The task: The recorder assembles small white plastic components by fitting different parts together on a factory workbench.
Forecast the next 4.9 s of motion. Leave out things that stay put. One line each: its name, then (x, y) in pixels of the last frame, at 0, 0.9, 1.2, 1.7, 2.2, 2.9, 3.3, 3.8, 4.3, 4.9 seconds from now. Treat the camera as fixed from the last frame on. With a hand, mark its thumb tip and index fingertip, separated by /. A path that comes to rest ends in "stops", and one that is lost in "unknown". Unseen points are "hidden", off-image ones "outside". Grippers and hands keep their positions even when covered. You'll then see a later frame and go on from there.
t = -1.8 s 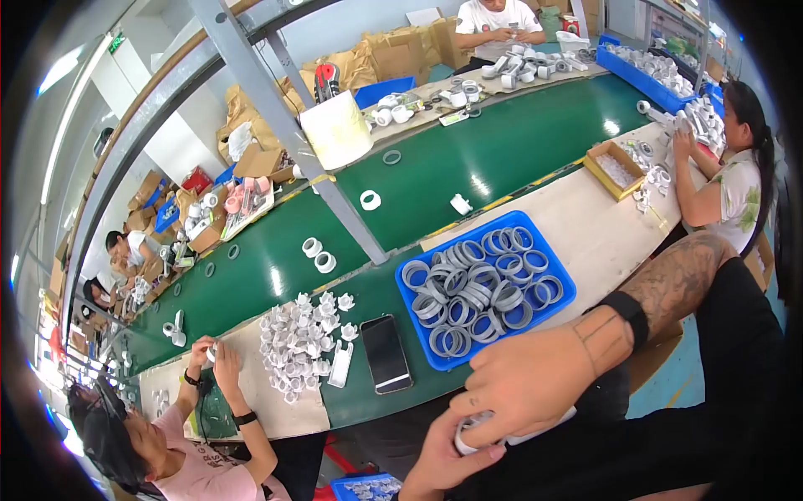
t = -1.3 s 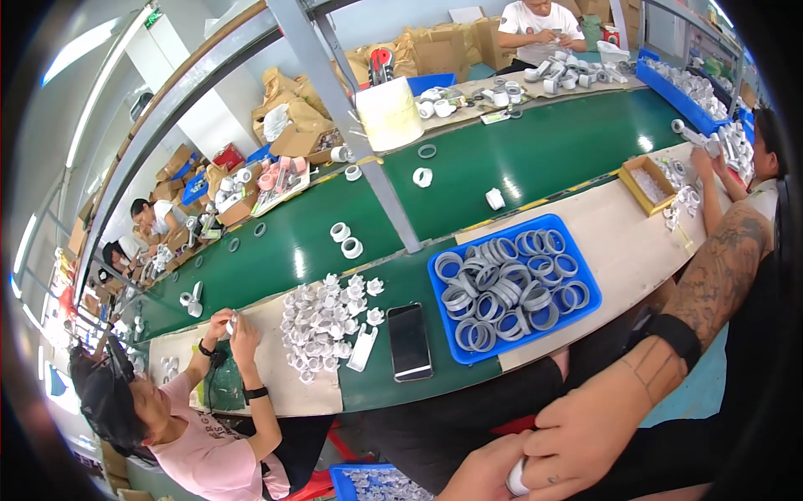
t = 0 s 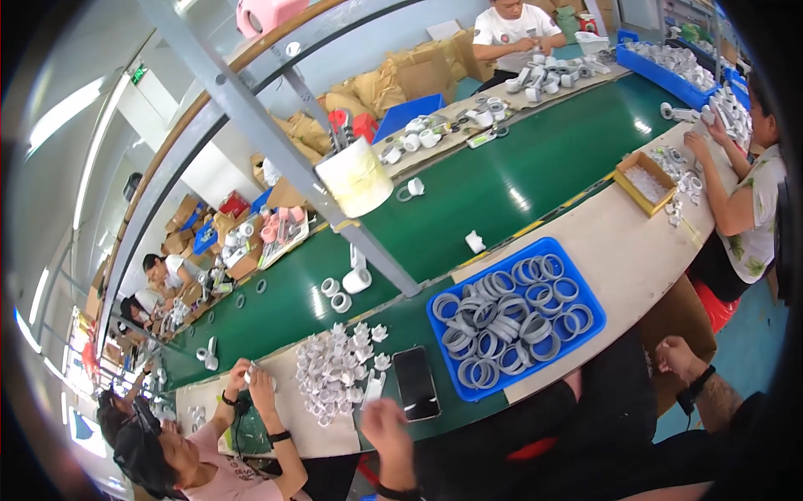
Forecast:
white fan body with green battery: hidden hidden hidden (624, 160) (624, 160) (624, 160) (602, 160) (578, 160) (589, 252) (523, 468)
white cylindrical insert: hidden hidden hidden hidden hidden (616, 141) (593, 140) (566, 139) (576, 216) (525, 406)
left hand: (392, 405)/(396, 408) (546, 404)/(533, 397) (537, 402)/(523, 395) (531, 395)/(522, 386) (524, 392)/(516, 383) (517, 390)/(504, 389) (531, 352)/(503, 347) (518, 354)/(494, 351) (513, 389)/(482, 382) (518, 443)/(533, 413)
right hand: (663, 353)/(662, 356) (598, 265)/(607, 239) (590, 270)/(601, 236) (589, 273)/(601, 238) unknown

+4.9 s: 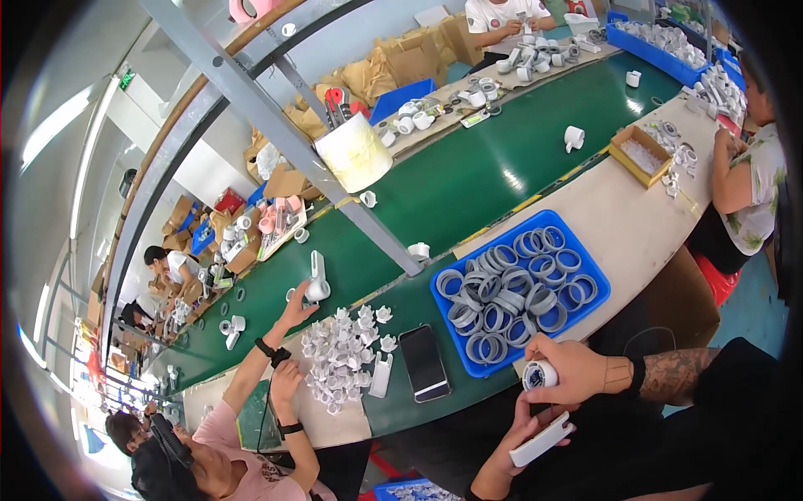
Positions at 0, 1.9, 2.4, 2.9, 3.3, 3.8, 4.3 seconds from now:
white fan body with green battery: (541, 440) (521, 388) (539, 395) (505, 418) (513, 440) (514, 402) (527, 391)
white cylindrical insert: (540, 374) (505, 356) (515, 360) (498, 370) (529, 396) (545, 376) (540, 363)
left hand: (533, 416)/(544, 386) (467, 386)/(461, 357) (444, 382)/(488, 349) (470, 384)/(478, 357) (537, 405)/(540, 367) (553, 391)/(541, 355) (567, 369)/(543, 331)
right hand: (531, 404)/(535, 360) (499, 379)/(486, 347) (522, 377)/(486, 355) (503, 378)/(490, 354) (541, 378)/(528, 368) (547, 388)/(538, 360) (528, 366)/(543, 337)

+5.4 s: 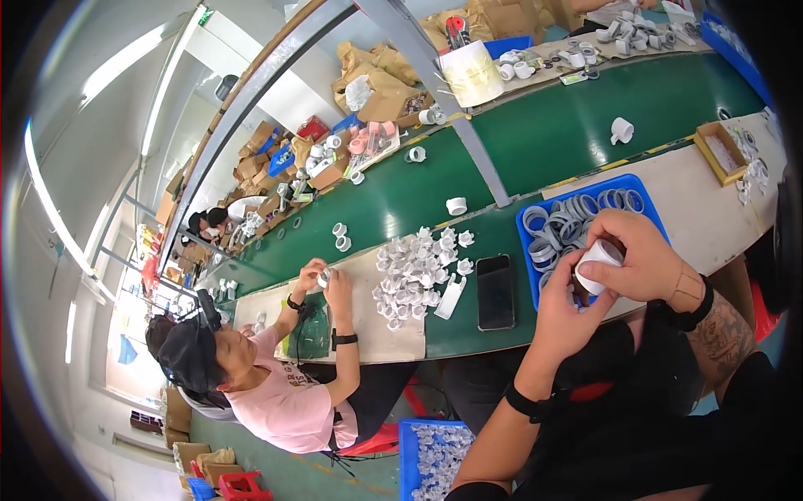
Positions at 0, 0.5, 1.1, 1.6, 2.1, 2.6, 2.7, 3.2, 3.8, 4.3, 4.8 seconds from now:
white fan body with green battery: (582, 291) hidden hidden hidden hidden (507, 343) (502, 338) (568, 346) (588, 386) (569, 393) (583, 428)
white cylindrical insert: (598, 266) (590, 198) hidden hidden (631, 316) (698, 332) (708, 316) (710, 325) hidden hidden hidden
left hand: (620, 293)/(594, 256) (616, 222)/(593, 186) (589, 203)/(568, 175) (598, 220)/(577, 198) (644, 326)/(636, 303) (472, 326)/(490, 302) (465, 320)/(486, 294) (580, 350)/(575, 331) (603, 392)/(608, 370) (599, 407)/(595, 375) (603, 459)/(605, 427)
right hand: (593, 273)/(603, 251) (573, 219)/(587, 196) (553, 179)/(566, 182) (564, 198)/(570, 195) (637, 296)/(643, 294) (697, 315)/(692, 334) (707, 300)/(699, 324) (716, 310)/(711, 320) (620, 384)/(597, 379) (597, 390)/(583, 393) (612, 426)/(603, 425)

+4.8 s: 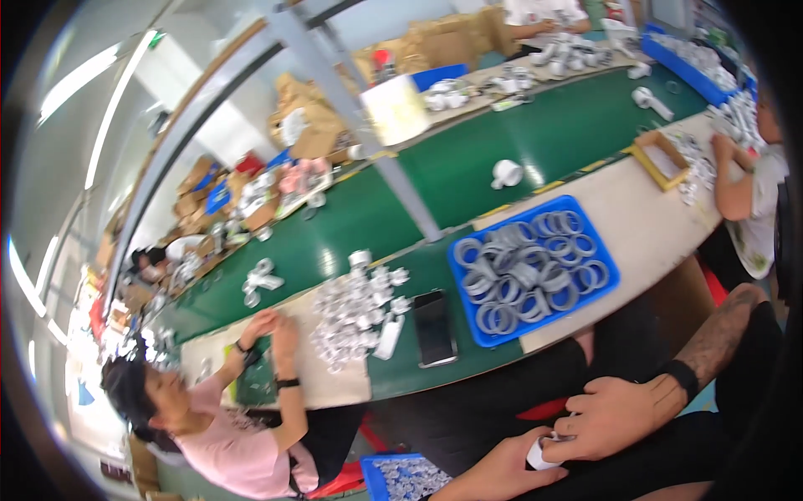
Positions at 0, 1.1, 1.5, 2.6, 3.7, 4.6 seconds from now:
white fan body with green battery: (542, 453) (457, 459) (409, 413) (366, 222) stops
white cylindrical insert: hidden (494, 192) (623, 239) (620, 219) (620, 232) hidden
left hand: (569, 481)/(564, 450) (451, 463)/(475, 462) (356, 318)/(393, 320) (380, 260)/(369, 261) (383, 270)/(378, 271) (410, 340)/(395, 336)
right hand: (570, 450)/(559, 451) (478, 182)/(476, 175) (612, 220)/(611, 235) (614, 246)/(618, 239) (620, 241)/(618, 243) (442, 227)/(434, 222)

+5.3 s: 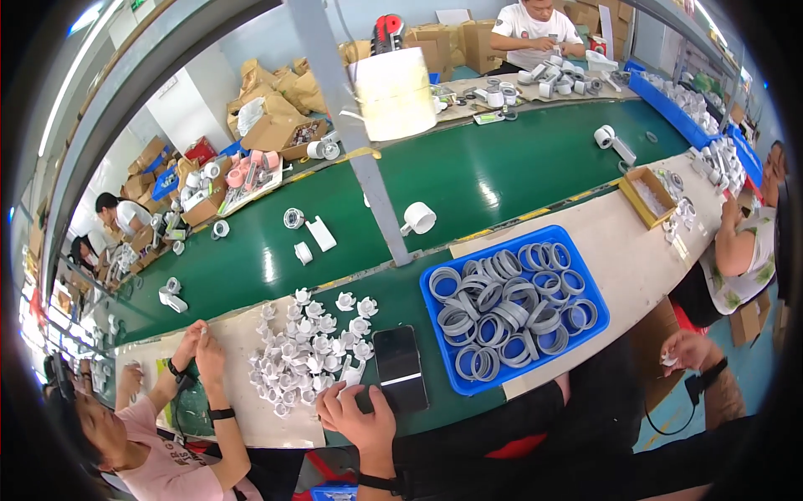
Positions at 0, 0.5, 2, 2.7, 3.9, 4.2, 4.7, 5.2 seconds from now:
white handheld fan assembly: (610, 140) (610, 140) (583, 138) (579, 130) (508, 405) (507, 403) (507, 414) (500, 413)
left hand: (374, 396)/(364, 396) (374, 404)/(365, 405) (405, 371)/(392, 383) (388, 387)/(382, 392) (585, 430)/(515, 390) (596, 428)/(517, 388) (567, 425)/(528, 391) (555, 431)/(506, 391)
right hand: (676, 357)/(668, 358) (650, 316)/(653, 317) (598, 151)/(589, 132) (599, 132)/(599, 110) (587, 392)/(563, 369) (596, 375)/(570, 370) (600, 426)/(578, 385) (584, 408)/(559, 382)

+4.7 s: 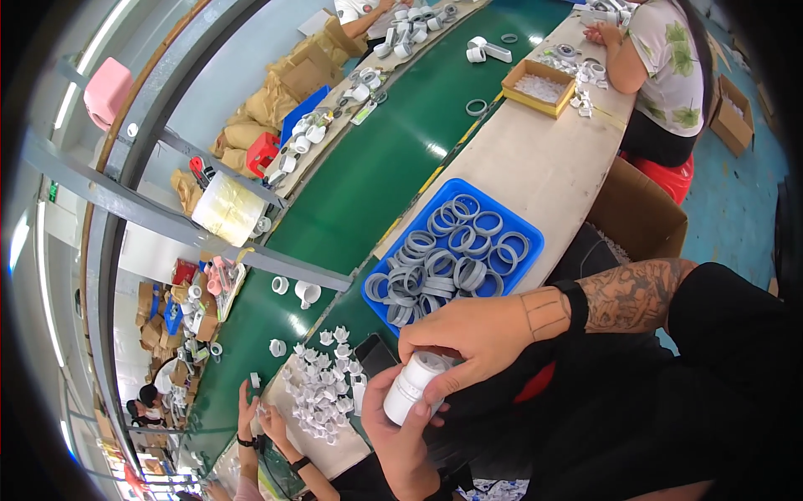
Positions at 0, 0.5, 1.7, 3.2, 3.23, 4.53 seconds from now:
white handheld fan assembly: (413, 390) (408, 389) (414, 397) (314, 297) (316, 297) (312, 281)
left hand: (431, 397)/(412, 370) (436, 400)/(384, 378) (458, 401)/(400, 377) (384, 296)/(344, 286) (382, 296)/(343, 287) (377, 286)/(338, 273)
right hand: (432, 402)/(420, 364) (414, 387)/(413, 362) (418, 405)/(411, 369) (323, 318)/(348, 296) (326, 316)/(354, 296) (324, 285)/(356, 281)

